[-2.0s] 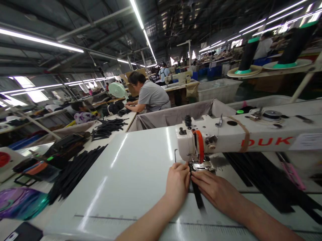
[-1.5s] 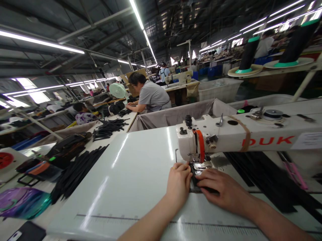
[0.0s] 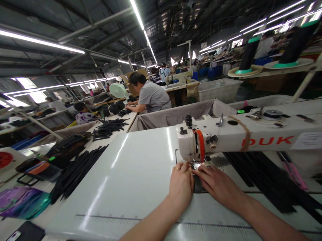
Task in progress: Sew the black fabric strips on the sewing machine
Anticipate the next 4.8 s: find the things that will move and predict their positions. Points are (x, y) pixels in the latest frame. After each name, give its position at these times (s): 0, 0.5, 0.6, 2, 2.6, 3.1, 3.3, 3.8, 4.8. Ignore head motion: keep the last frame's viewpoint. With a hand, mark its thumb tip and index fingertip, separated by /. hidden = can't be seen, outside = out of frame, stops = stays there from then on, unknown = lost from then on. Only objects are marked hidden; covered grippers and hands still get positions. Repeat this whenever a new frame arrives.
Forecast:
black fabric strip: (192, 165) (181, 157) (171, 154) (199, 200) (197, 185) (193, 171) (192, 169) (192, 167) (190, 167)
left hand: (192, 173)/(196, 171) (183, 161)/(185, 164) (178, 159)/(181, 163) (195, 179)/(196, 185) (192, 176)/(196, 177) (192, 177)/(195, 180) (192, 179)/(195, 182) (193, 174)/(195, 180) (196, 172)/(192, 163)
right hand: (202, 178)/(191, 171) (204, 179)/(193, 174) (204, 179)/(194, 175) (202, 191)/(194, 187) (205, 195)/(201, 197) (201, 183)/(194, 179) (202, 182)/(193, 177) (202, 180)/(193, 175) (235, 162)/(236, 167)

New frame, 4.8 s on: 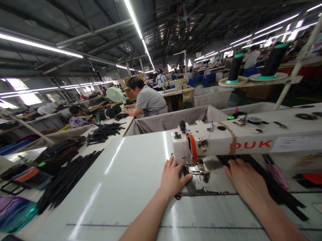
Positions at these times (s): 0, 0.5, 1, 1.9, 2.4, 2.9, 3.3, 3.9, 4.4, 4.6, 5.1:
black fabric strip: (184, 170) (149, 168) (149, 168) (149, 168) (149, 168) (149, 168) (149, 168) (149, 168) (149, 168) (149, 168) (126, 161)
black fabric strip: hidden (212, 176) (195, 201) (193, 203) (193, 198) (189, 182) (186, 172) (186, 171) (187, 170) (186, 170) (185, 173)
left hand: (191, 175)/(187, 166) (189, 174)/(188, 177) (181, 174)/(182, 168) (185, 175)/(187, 183) (185, 175)/(188, 181) (185, 175)/(188, 181) (186, 175)/(189, 179) (187, 173)/(190, 179) (187, 172)/(189, 180) (187, 173)/(190, 180) (132, 168)/(139, 158)
right hand: (226, 165)/(227, 170) (219, 180)/(216, 182) (201, 194)/(186, 191) (201, 195)/(186, 190) (202, 190)/(186, 185) (199, 192)/(191, 195) (198, 185)/(187, 180) (199, 184)/(187, 179) (199, 183)/(187, 177) (200, 184)/(188, 179) (200, 186)/(187, 183)

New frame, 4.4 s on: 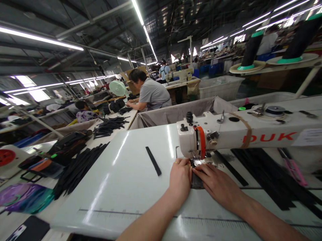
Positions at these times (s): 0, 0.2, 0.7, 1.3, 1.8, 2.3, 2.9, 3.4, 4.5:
black fabric strip: (153, 161) (153, 161) (131, 154) (124, 159) stops
black fabric strip: (192, 163) (192, 164) (191, 167) (189, 171) (196, 188) (196, 189) (197, 187) (196, 179) (192, 164)
left hand: (193, 166)/(194, 173) (193, 167)/(195, 174) (137, 161)/(144, 151) (185, 167)/(188, 161) (189, 172)/(190, 175) (193, 176)/(197, 176) (193, 173)/(197, 174) (191, 172)/(197, 171) (192, 171)/(196, 169)
right hand: (206, 177)/(193, 171) (206, 178)/(193, 173) (207, 180)/(193, 177) (203, 186)/(191, 184) (202, 187)/(190, 181) (201, 185)/(192, 180) (202, 184)/(193, 180) (203, 186)/(198, 188) (202, 176)/(191, 169)

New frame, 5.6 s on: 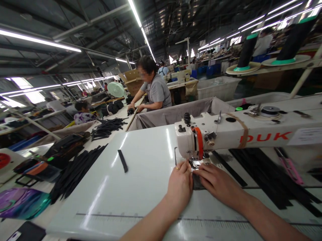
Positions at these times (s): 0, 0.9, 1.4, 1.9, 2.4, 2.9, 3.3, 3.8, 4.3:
black fabric strip: (192, 164) (156, 152) stops
black fabric strip: (230, 169) (201, 207) (200, 202) (200, 201) (199, 193) (193, 177) (191, 167) stops
left hand: (190, 171)/(195, 169) (189, 166)/(190, 168) (189, 171)/(193, 174) stops
right hand: (203, 173)/(195, 170) (199, 191)/(185, 187) (206, 187)/(189, 179) (205, 185)/(188, 178) (205, 181)/(187, 174) (204, 184)/(197, 189) (204, 178)/(193, 174) stops

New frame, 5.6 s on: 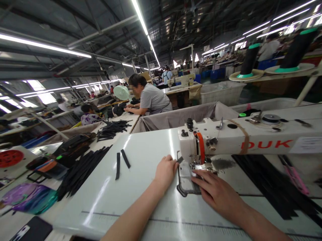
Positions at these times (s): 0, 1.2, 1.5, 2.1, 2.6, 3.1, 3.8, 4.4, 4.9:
black fabric strip: (180, 160) (198, 193) (198, 191) (195, 179) (193, 170) (193, 169) (193, 169) (194, 168) (189, 167)
left hand: (179, 163)/(179, 167) (195, 181)/(197, 176) (194, 179)/(196, 175) (194, 178)/(196, 177) (193, 178)/(197, 177) (192, 178)/(197, 172) (192, 177)/(196, 172) (193, 174)/(195, 174) (192, 170)/(193, 167)
right hand: (203, 186)/(191, 178) (201, 199)/(194, 187) (200, 195)/(193, 186) (203, 194)/(199, 194) (203, 187)/(195, 178) (203, 187)/(194, 178) (202, 187)/(194, 178) (202, 187)/(193, 177) (228, 167)/(220, 162)

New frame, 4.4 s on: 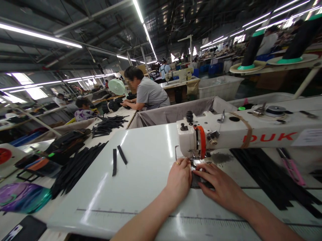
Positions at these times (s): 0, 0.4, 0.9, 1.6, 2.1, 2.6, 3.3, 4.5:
black fabric strip: (192, 163) (187, 162) (145, 152) (138, 156) stops
black fabric strip: hidden hidden (241, 167) (200, 203) (197, 201) (198, 199) (197, 190) (191, 164)
left hand: (191, 169)/(194, 168) (190, 165)/(191, 162) (155, 157)/(155, 159) (186, 168)/(186, 162) (190, 171)/(194, 175) (191, 171)/(194, 178) (190, 167)/(194, 172) (190, 170)/(195, 172)
right hand: (201, 181)/(191, 172) (227, 161)/(218, 156) (246, 168)/(239, 159) (205, 190)/(189, 184) (205, 190)/(190, 181) (204, 188)/(189, 180) (204, 180)/(189, 175) (203, 178)/(190, 171)

